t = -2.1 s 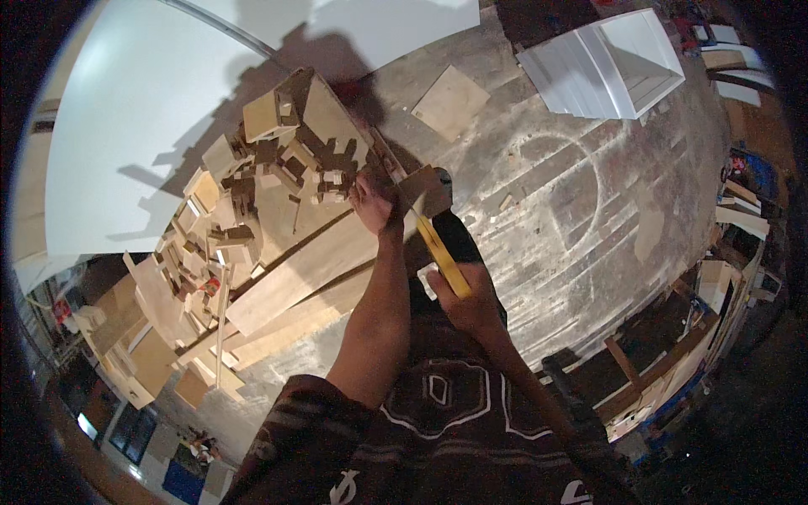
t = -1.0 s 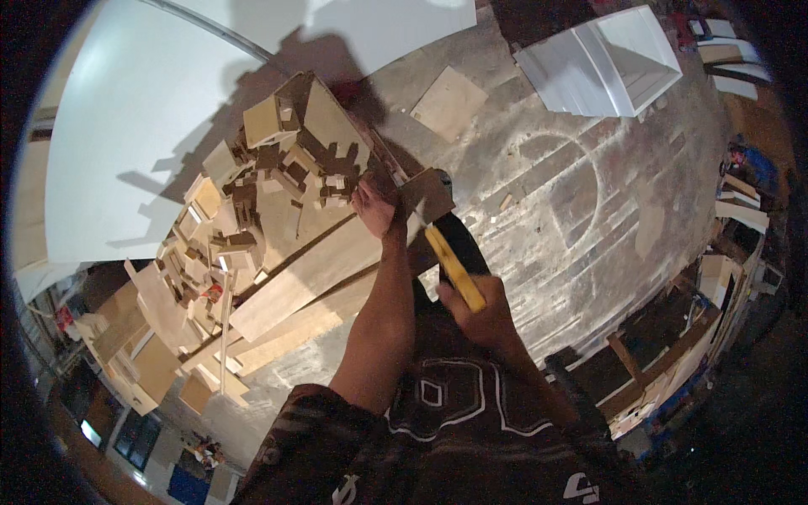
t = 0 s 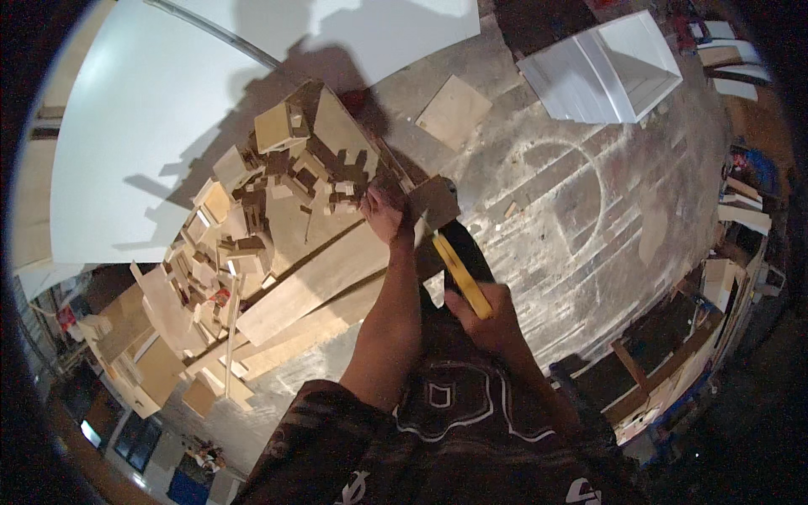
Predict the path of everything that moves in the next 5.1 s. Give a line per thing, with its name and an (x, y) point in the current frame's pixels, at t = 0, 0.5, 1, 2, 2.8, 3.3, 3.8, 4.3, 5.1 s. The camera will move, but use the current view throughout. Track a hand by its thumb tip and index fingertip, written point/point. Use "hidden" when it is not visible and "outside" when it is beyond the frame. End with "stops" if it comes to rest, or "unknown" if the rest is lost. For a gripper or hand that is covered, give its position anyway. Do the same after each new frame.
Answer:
hand saw with yellow handle: (443, 247) (438, 219) (448, 243) (447, 241) (433, 228) (440, 230) (444, 243) (437, 225) (452, 250)
right hand: (447, 282)/(461, 299) (445, 258)/(459, 278) (454, 287)/(467, 303) (447, 287)/(464, 300) (435, 271)/(448, 283) (441, 263)/(458, 282) (449, 278)/(465, 296) (443, 265)/(456, 281) (454, 284)/(468, 301)

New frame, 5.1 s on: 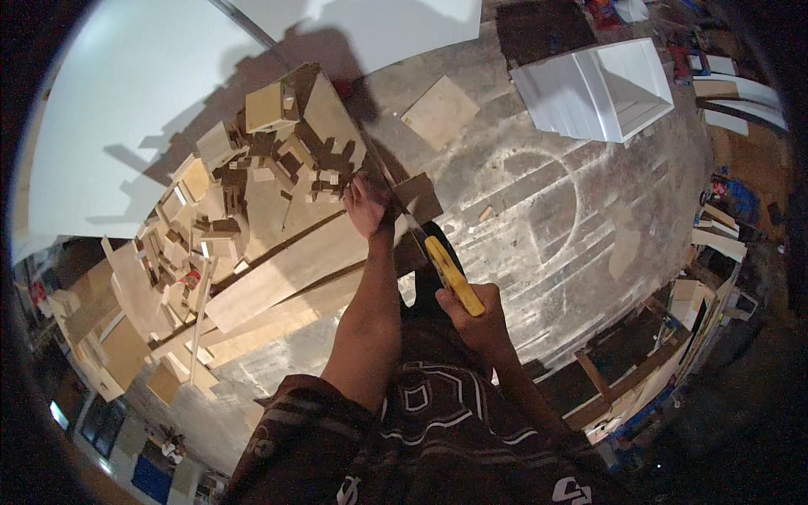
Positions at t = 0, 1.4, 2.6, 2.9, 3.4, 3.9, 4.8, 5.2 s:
hand saw with yellow handle: (434, 249) (422, 237) (407, 213) (414, 214) (425, 226) (423, 229) (417, 233) (433, 253)
right hand: (434, 282)/(446, 301) (424, 278)/(437, 292) (402, 208)/(422, 223) (418, 208)/(426, 218) (438, 248)/(442, 263) (425, 267)/(437, 278) (428, 276)/(430, 286) (453, 294)/(456, 310)

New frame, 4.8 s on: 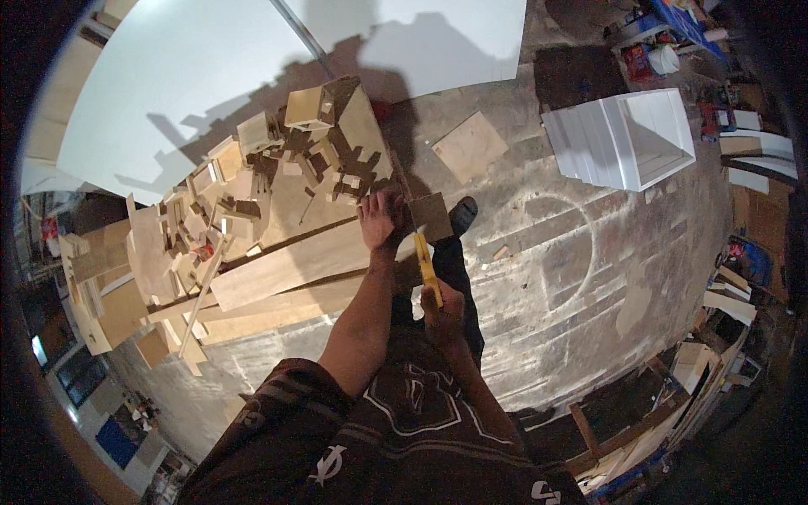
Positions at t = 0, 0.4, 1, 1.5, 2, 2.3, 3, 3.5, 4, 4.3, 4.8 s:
hand saw with yellow handle: (420, 245) (433, 266) (433, 269) (429, 242) (435, 262) (432, 255) (437, 264) (435, 272) (432, 253) (432, 250) (442, 281)
right hand: (424, 286)/(425, 299) (445, 307)/(447, 325) (438, 313)/(447, 328) (430, 290)/(440, 302) (436, 309)/(447, 321) (435, 299)/(445, 309) (438, 311)/(448, 321) (438, 312)/(447, 321) (433, 299)/(441, 309) (435, 299)/(446, 311) (446, 328)/(453, 340)

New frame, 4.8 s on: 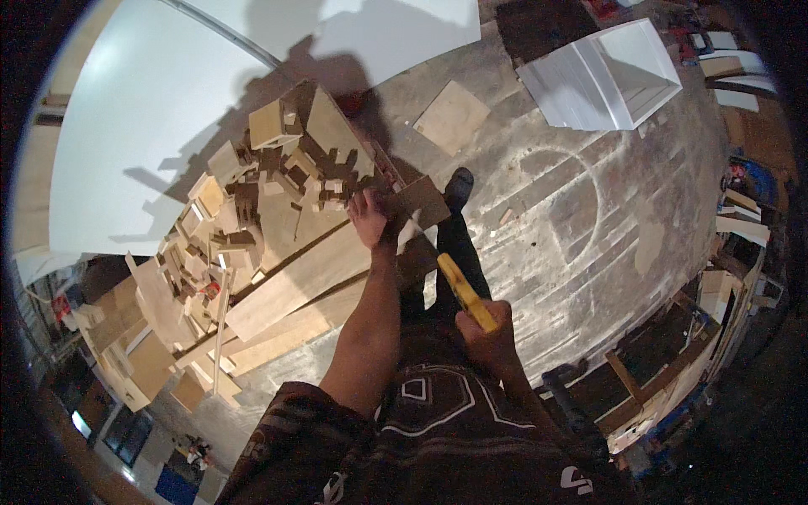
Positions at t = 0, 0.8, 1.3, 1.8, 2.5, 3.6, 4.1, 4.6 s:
hand saw with yellow handle: (448, 266) (431, 240) (426, 249) (421, 248) (424, 252) (428, 252) (441, 264) (436, 266)
right hand: (462, 314)/(471, 324) (444, 289)/(456, 301) (434, 293)/(447, 307) (424, 296)/(437, 311) (422, 300)/(436, 314) (433, 296)/(447, 312) (445, 311)/(458, 328) (440, 316)/(457, 332)

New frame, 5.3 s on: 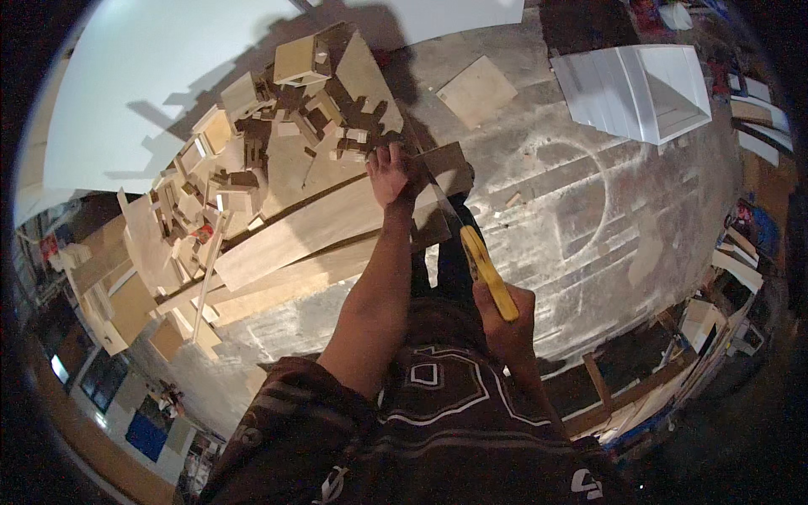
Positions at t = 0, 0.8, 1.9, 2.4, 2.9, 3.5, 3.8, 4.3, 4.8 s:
hand saw with yellow handle: (471, 239) (462, 225) (465, 229) (449, 216) (455, 205) (446, 204) (449, 204) (456, 215) (447, 224)
left hand: (406, 158)/(394, 148) (407, 156)/(394, 148) (411, 161)/(395, 147) (408, 160)/(397, 148) (414, 157)/(397, 144) (423, 156)/(404, 141) (423, 156)/(405, 141) (416, 156)/(401, 143) (403, 160)/(393, 149)
right hand: (475, 285)/(481, 306) (469, 265)/(478, 289) (473, 265)/(484, 291) (447, 264)/(467, 284) (467, 245)/(481, 266) (454, 243)/(467, 264) (461, 239)/(471, 262) (461, 258)/(473, 279) (445, 272)/(458, 290)

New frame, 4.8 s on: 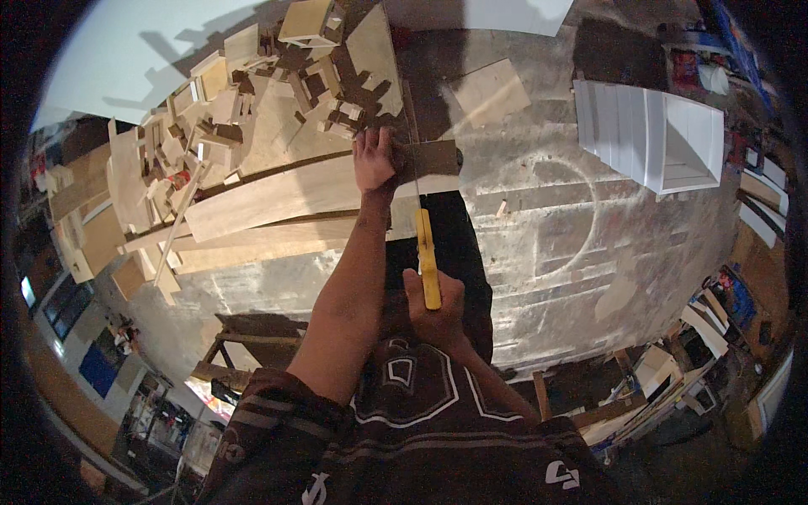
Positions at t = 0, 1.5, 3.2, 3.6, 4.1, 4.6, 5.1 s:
hand saw with yellow handle: (423, 223) (442, 244) (439, 251) (439, 258) (437, 230) (434, 241) (439, 257)
right hand: (409, 272)/(419, 293) (434, 292)/(438, 317) (438, 301)/(439, 326) (430, 294)/(435, 318) (433, 275)/(435, 301) (430, 292)/(434, 309) (432, 294)/(437, 321)

